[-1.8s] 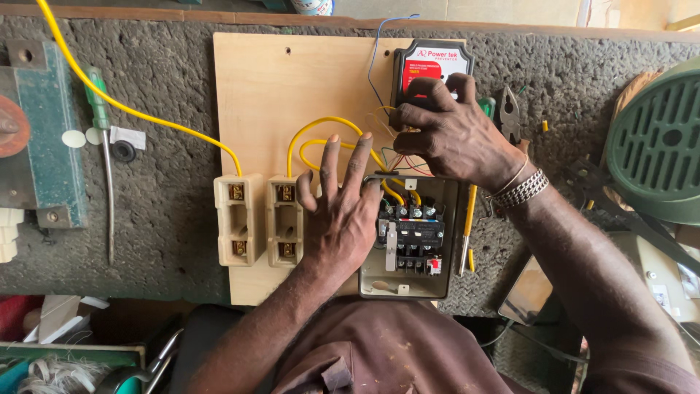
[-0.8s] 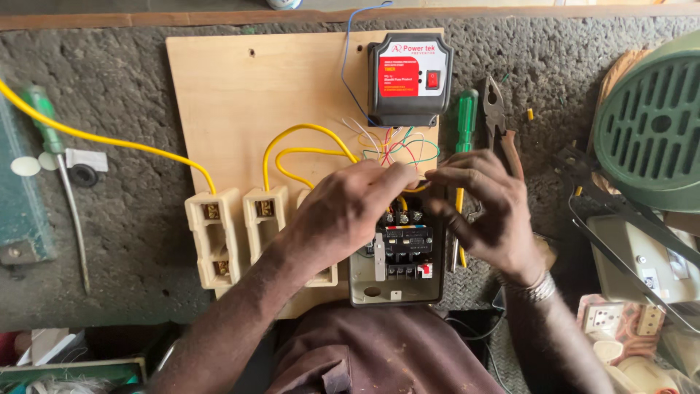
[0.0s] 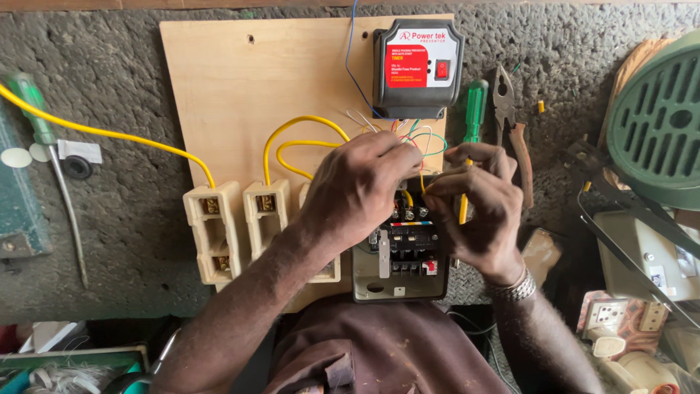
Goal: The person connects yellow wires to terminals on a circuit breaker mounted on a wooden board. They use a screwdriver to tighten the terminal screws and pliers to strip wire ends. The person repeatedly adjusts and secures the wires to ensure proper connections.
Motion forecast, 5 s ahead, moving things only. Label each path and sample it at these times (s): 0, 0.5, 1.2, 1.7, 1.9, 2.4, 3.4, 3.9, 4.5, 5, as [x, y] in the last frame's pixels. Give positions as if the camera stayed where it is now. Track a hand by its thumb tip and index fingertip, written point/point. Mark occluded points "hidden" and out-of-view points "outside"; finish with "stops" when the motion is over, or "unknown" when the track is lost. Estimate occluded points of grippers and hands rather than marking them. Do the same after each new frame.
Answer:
green-handled screwdriver with yellow shaft: [467, 166] [467, 166] [467, 166] [467, 166] [467, 166] [467, 166] [467, 166] [467, 166] [468, 195] [632, 287]
left hand: [407, 166]/[410, 163] [422, 189]/[417, 179] [403, 174]/[405, 165] [396, 183]/[409, 180] [399, 180]/[407, 182] [415, 181]/[413, 178] [422, 194]/[413, 191] [424, 195]/[413, 196] [400, 197]/[393, 202] [402, 206]/[388, 207]
right hand: [430, 189]/[438, 187] [429, 182]/[439, 182] [424, 190]/[430, 182] [443, 215]/[441, 194] [442, 211]/[440, 192] [442, 205]/[440, 191] [444, 206]/[442, 195] [445, 205]/[442, 196] [462, 131]/[496, 94] [528, 221]/[578, 178]

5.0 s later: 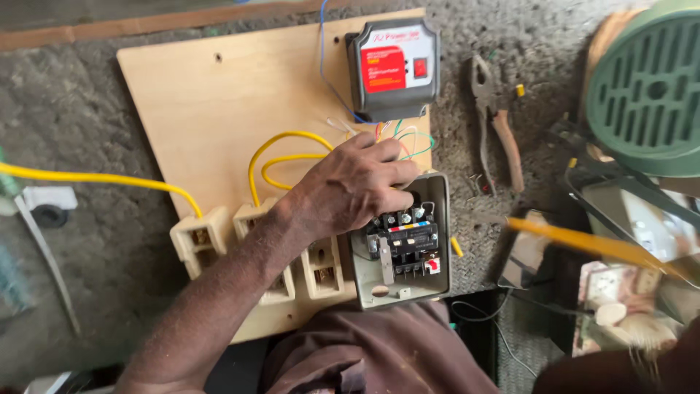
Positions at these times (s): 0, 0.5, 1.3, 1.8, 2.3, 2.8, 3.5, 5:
green-handled screwdriver with yellow shaft: [623, 252] [545, 360] [516, 344] [496, 363] [478, 380] [469, 372] outside outside
left hand: [397, 202]/[383, 204] [390, 201]/[384, 209] [392, 208]/[384, 213] [386, 212]/[386, 214] [385, 205]/[389, 213] [381, 196]/[392, 208] [382, 184]/[392, 202] [379, 188]/[388, 198]
right hand: [520, 201]/[562, 155] [575, 371]/[640, 334] outside/[598, 368] outside outside [479, 375]/outside outside outside

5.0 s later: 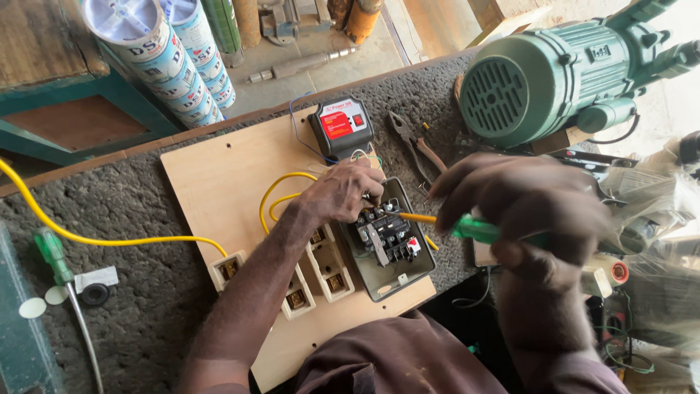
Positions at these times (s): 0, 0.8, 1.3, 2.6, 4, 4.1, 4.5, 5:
green-handled screwdriver with yellow shaft: [451, 223] [413, 192] [401, 189] [423, 193] hidden hidden [416, 200] [439, 209]
short arched yellow wire: [290, 175] [285, 177] [282, 179] [281, 180] [280, 194] [289, 182] [290, 185] [292, 188]
left hand: [361, 204]/[370, 207] [355, 205]/[368, 209] [363, 214]/[375, 210] [367, 213]/[366, 215] [354, 213]/[363, 207] [362, 215]/[368, 210] [373, 212]/[375, 216] [381, 225]/[377, 221]
right hand: [512, 246]/[498, 236] [536, 184]/[511, 207] [542, 205]/[491, 219] [578, 186]/[532, 202] [537, 213]/[488, 253] [532, 217]/[473, 242] [578, 264]/[491, 251] [591, 237]/[533, 245]

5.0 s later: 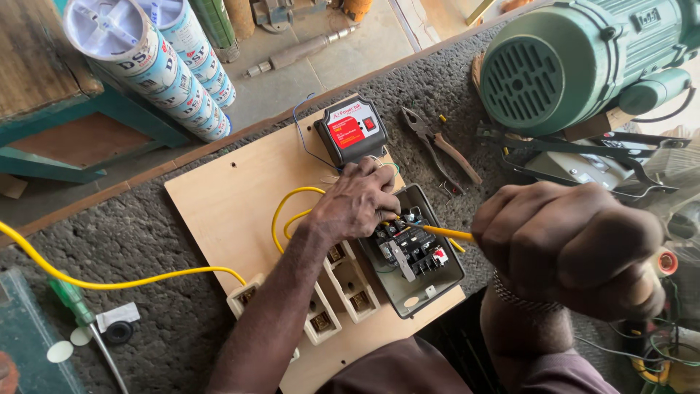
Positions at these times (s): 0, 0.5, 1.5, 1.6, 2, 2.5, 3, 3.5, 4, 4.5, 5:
green-handled screwdriver with yellow shaft: [464, 235] [468, 247] [448, 224] [444, 216] [445, 207] [446, 212] [455, 227] [458, 208] [446, 210] [451, 217] [475, 215]
left hand: [394, 222]/[389, 218] [393, 221]/[392, 216] [392, 217]/[395, 211] [391, 218]/[394, 211] [386, 213]/[389, 212] [383, 213]/[390, 213] [389, 218]/[391, 214] [384, 212]/[390, 211] [383, 213]/[388, 212] [382, 212]/[391, 211] [378, 205]/[389, 209]
right hand: [652, 281]/[575, 276] [641, 299]/[570, 292] [634, 285]/[571, 276] [639, 261]/[579, 265] [556, 254]/[558, 269] [592, 266]/[528, 272] [624, 287]/[569, 297] [627, 249]/[555, 268] [559, 237]/[570, 254] [609, 251]/[567, 275] [559, 261]/[583, 260]

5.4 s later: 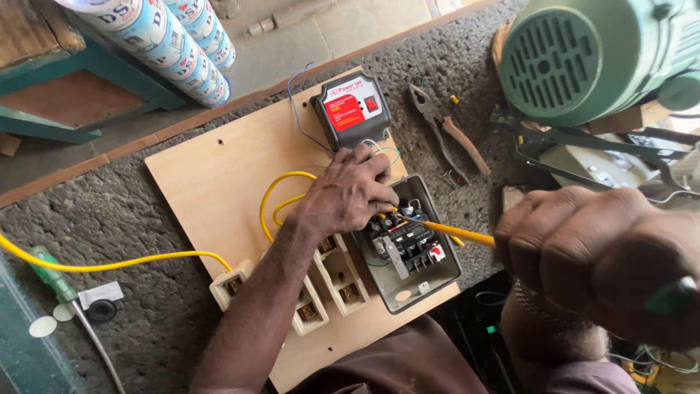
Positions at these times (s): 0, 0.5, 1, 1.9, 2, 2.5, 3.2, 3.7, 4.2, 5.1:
green-handled screwdriver with yellow shaft: [487, 240] [488, 253] [480, 245] [449, 234] [447, 232] [474, 263] [457, 187] [400, 155] stops
short arched yellow wire: [288, 175] [289, 176] [289, 176] [281, 175] [280, 176] [278, 178] [295, 181] [313, 194] [269, 195] [302, 175]
left hand: [386, 213]/[389, 209] [389, 216]/[391, 210] [388, 215]/[392, 209] [386, 211]/[387, 207] [386, 209]/[385, 205] [384, 211]/[383, 206] [376, 213]/[378, 202] [339, 203]/[342, 191] [333, 169]/[327, 171] [314, 181]/[323, 179]
right hand: [694, 320]/[616, 302] outside/[624, 322] outside/[616, 311] [556, 305]/[573, 303] [539, 294]/[560, 294] [583, 317]/[557, 318] [451, 124]/[458, 104] [412, 204]/[400, 183] [400, 228]/[380, 199] [385, 239]/[371, 207]

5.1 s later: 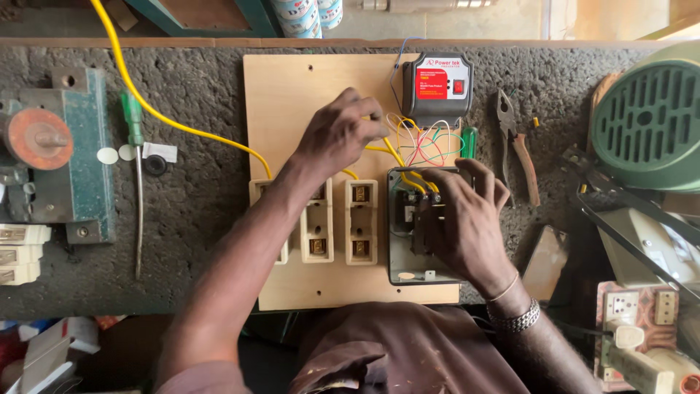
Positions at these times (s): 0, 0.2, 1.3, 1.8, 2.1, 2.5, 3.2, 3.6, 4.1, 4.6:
short arched yellow wire: [370, 120] [385, 131] [358, 126] [345, 122] [340, 137] [348, 145] [356, 150] [358, 143] stops
short S-shaped yellow wire: [374, 149] [374, 149] [374, 149] [374, 149] [374, 149] [374, 149] [329, 163] [335, 166] [340, 164] [342, 164]
left hand: [377, 131]/[386, 133] [380, 120]/[387, 129] [345, 144]/[348, 128] [317, 150]/[333, 121] [305, 150]/[330, 133] [311, 157]/[329, 142] [346, 160]/[336, 139] [345, 152]/[333, 142] [347, 144]/[333, 136] [349, 144]/[334, 136]
right hand: [422, 206]/[424, 171] [419, 208]/[424, 182] [398, 143]/[397, 147] [370, 135]/[365, 125] [368, 149]/[358, 137] [364, 141]/[365, 144] [365, 162]/[379, 143] [386, 147]/[386, 148] [395, 150]/[395, 147] [398, 151]/[404, 149]

